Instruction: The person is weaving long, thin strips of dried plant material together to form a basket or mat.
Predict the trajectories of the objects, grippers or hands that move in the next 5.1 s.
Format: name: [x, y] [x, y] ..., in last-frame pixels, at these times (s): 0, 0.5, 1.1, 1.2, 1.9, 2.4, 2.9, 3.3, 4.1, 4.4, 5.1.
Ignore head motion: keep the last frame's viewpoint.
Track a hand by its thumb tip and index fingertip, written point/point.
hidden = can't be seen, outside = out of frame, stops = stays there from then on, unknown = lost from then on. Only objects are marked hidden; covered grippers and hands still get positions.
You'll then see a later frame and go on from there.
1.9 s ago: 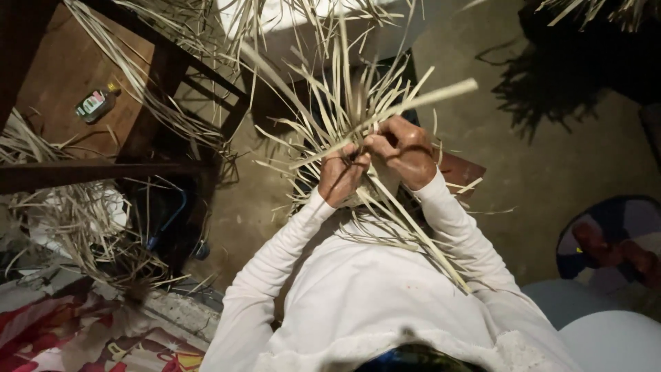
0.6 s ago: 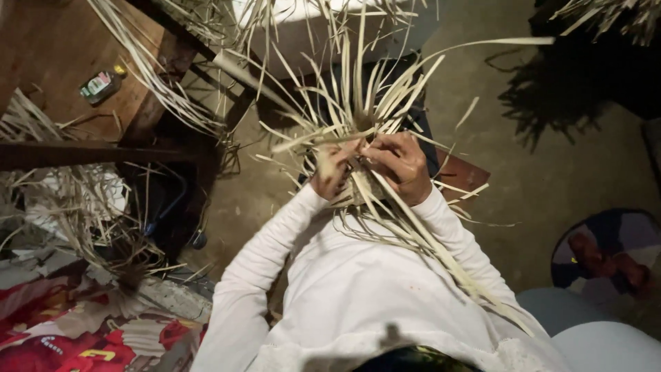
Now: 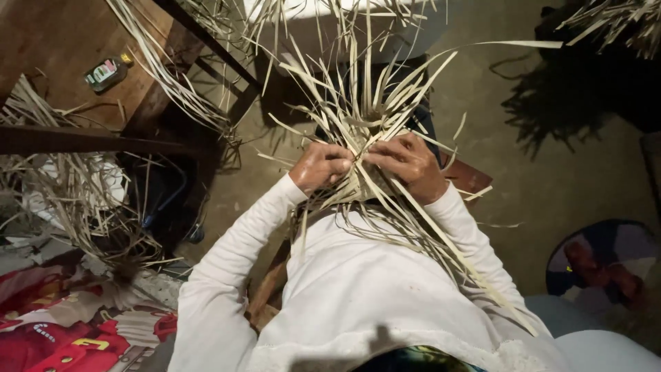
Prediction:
left hand: [349, 164]/[352, 156] [349, 165]/[342, 165] [349, 159]/[349, 162] [351, 160]/[351, 162] [358, 163]/[354, 165] [361, 163]/[360, 162] [361, 158]/[359, 169] [359, 161]/[356, 157] [360, 164]/[365, 162] [372, 159]/[369, 159] [369, 155]/[365, 167]
right hand: [371, 163]/[365, 157] [389, 168]/[372, 169] [362, 174]/[356, 167] [351, 171]/[360, 169] [367, 169]/[377, 168] [365, 149]/[370, 152] [390, 133]/[405, 138] [369, 155]/[374, 153] [366, 156]/[368, 153] [380, 184]/[381, 180] [393, 162]/[379, 144]

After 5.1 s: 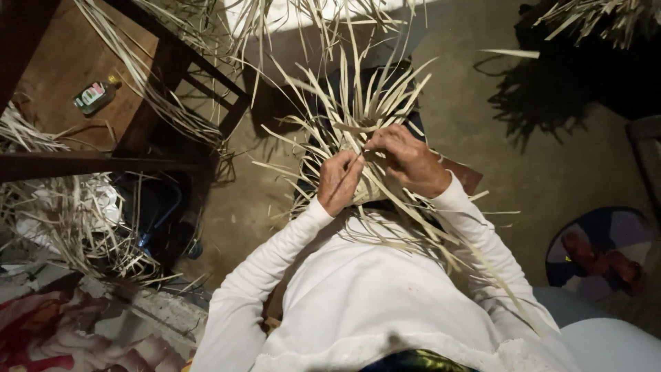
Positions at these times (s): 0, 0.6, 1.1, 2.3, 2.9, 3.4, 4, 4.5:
partly woven straw basket: [366, 159] [364, 158] [363, 155] [377, 147] stops
left hand: [360, 159]/[358, 171] [366, 159]/[361, 167] [362, 157]/[359, 160] [379, 135]/[376, 143] [369, 149]/[364, 162] [367, 145]/[366, 155] [371, 151]/[370, 155] [374, 157]/[374, 158]
right hand: [385, 164]/[370, 148] [357, 154]/[367, 148] [362, 157]/[364, 141] [397, 140]/[391, 125] [393, 145]/[391, 140] [393, 149]/[395, 140] [387, 147]/[384, 137] [373, 139]/[382, 135]

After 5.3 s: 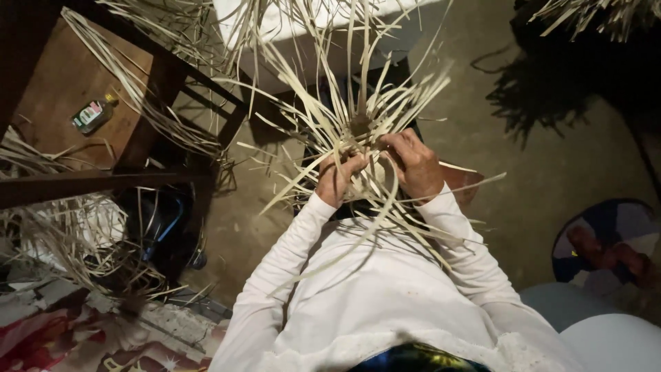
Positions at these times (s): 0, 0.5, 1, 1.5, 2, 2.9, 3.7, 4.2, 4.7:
left hand: [372, 158]/[365, 153] [354, 170]/[365, 153] [369, 151]/[362, 153] [362, 155]/[358, 158] [372, 150]/[363, 164] [367, 150]/[365, 153] [334, 156]/[350, 142] [368, 164]/[362, 160] [361, 168]/[350, 171]
right hand: [382, 155]/[380, 143] [380, 154]/[378, 144] [368, 159]/[370, 151] [373, 178]/[374, 175] [380, 159]/[378, 158] [363, 204]/[362, 203] [360, 145]/[352, 128] [357, 147]/[363, 136] [354, 148]/[356, 144]

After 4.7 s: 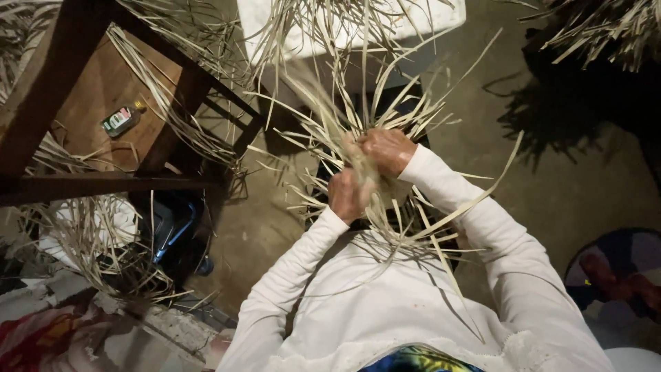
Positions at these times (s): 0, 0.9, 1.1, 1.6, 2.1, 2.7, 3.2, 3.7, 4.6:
left hand: [373, 178]/[362, 181] [355, 191]/[334, 158] [353, 194]/[341, 169] [290, 217]/[285, 195] [354, 180]/[347, 190] [354, 182]/[354, 191] [355, 189]/[353, 189] [356, 193]/[358, 189] [365, 192]/[362, 189]
right hand: [367, 159]/[369, 155] [389, 182]/[385, 164] [386, 181]/[383, 164] [387, 179]/[382, 165] [384, 183]/[379, 168] [361, 196]/[359, 191] [364, 193]/[372, 198] [360, 202]/[363, 199] [368, 177]/[380, 178]

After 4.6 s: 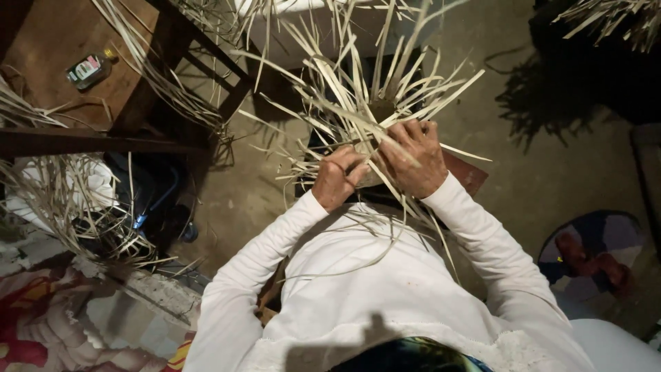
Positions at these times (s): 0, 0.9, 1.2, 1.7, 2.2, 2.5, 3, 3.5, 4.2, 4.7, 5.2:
partly woven straw basket: [378, 145] [381, 146] [381, 145] [379, 145] [383, 145] [381, 137] stops
left hand: [367, 165]/[365, 161] [360, 159]/[358, 154] [363, 160]/[362, 153] [366, 159]/[366, 157] [368, 155]/[374, 155] [364, 148]/[366, 148] [371, 137]/[368, 132] [376, 141]/[372, 152] [378, 145]/[377, 153] [379, 146]/[373, 142] [381, 145]/[378, 145]
right hand: [373, 148]/[386, 149] [400, 168]/[387, 163] [412, 192]/[418, 193] [371, 156]/[362, 142] [365, 138]/[377, 139] [397, 157]/[402, 162] [413, 189]/[394, 163] [389, 148]/[385, 140] [380, 143]/[390, 139] [383, 141]/[389, 127] [389, 153]/[393, 148]

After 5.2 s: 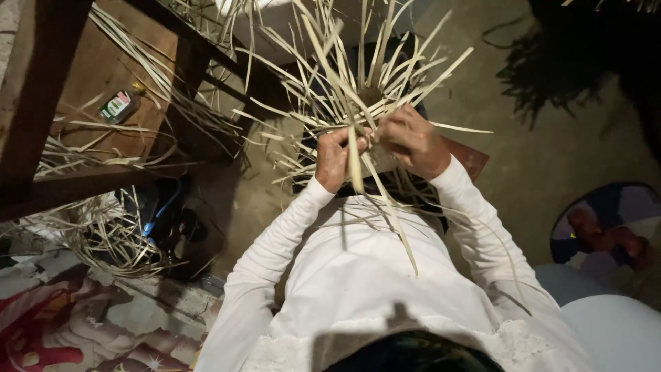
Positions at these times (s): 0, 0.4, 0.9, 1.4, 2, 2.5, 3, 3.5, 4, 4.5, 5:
left hand: [371, 141]/[368, 141] [375, 133]/[367, 142] [377, 137]/[373, 144] [378, 145]/[367, 155] [382, 143]/[376, 144] [385, 144]/[378, 140] [385, 138]/[380, 145] [382, 139]/[372, 136] [378, 143]/[377, 140] [374, 130]/[373, 139] [352, 149]/[345, 155]
right hand: [378, 148]/[383, 143] [392, 155]/[380, 155] [383, 155]/[386, 132] [379, 133]/[388, 129] [395, 132]/[399, 131] [386, 126]/[396, 123] [394, 147]/[402, 145] [463, 176]/[453, 175] [380, 140]/[382, 131] [387, 161]/[392, 122] [372, 153]/[372, 123]

